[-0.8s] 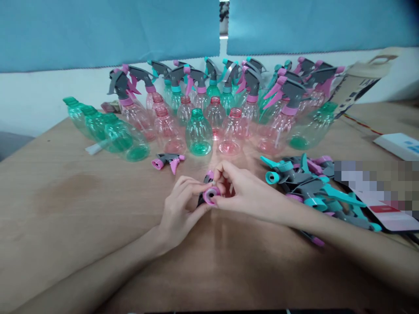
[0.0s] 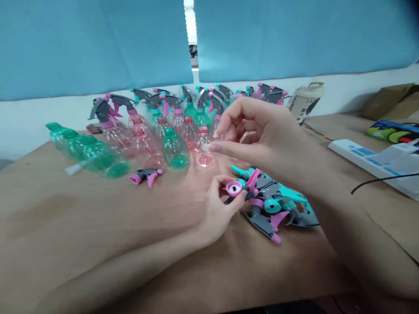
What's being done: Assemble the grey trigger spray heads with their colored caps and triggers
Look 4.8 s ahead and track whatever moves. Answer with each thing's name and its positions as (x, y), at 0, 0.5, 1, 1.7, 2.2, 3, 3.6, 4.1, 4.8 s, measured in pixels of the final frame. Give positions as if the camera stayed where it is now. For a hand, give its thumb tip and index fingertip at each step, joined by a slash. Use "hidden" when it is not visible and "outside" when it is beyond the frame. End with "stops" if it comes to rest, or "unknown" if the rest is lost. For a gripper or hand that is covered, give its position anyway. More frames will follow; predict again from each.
grey spray head with pink cap and trigger: (240, 187) (254, 184) (226, 209) (226, 209) (226, 209) hidden hidden hidden hidden
grey spray head with pink cap and trigger: (147, 176) (147, 176) (144, 175) (144, 179) (169, 192) (184, 204) (180, 206) stops
small white gasket: (206, 148) (210, 129) (191, 175) hidden hidden hidden hidden hidden hidden
left hand: (245, 191)/(235, 185) (253, 191)/(252, 181) (152, 187)/(153, 183) (138, 184)/(133, 174) (172, 201)/(169, 187) (191, 205)/(186, 197) (189, 206)/(184, 201) (192, 210)/(183, 207) (193, 208)/(185, 202)
right hand: (212, 149)/(221, 141) (224, 128)/(229, 129) (198, 175)/(199, 174) (228, 197)/(225, 197) (229, 198)/(224, 200) (196, 208)/(192, 209) (200, 211)/(194, 212) (193, 214)/(190, 210) (189, 244)/(190, 220)

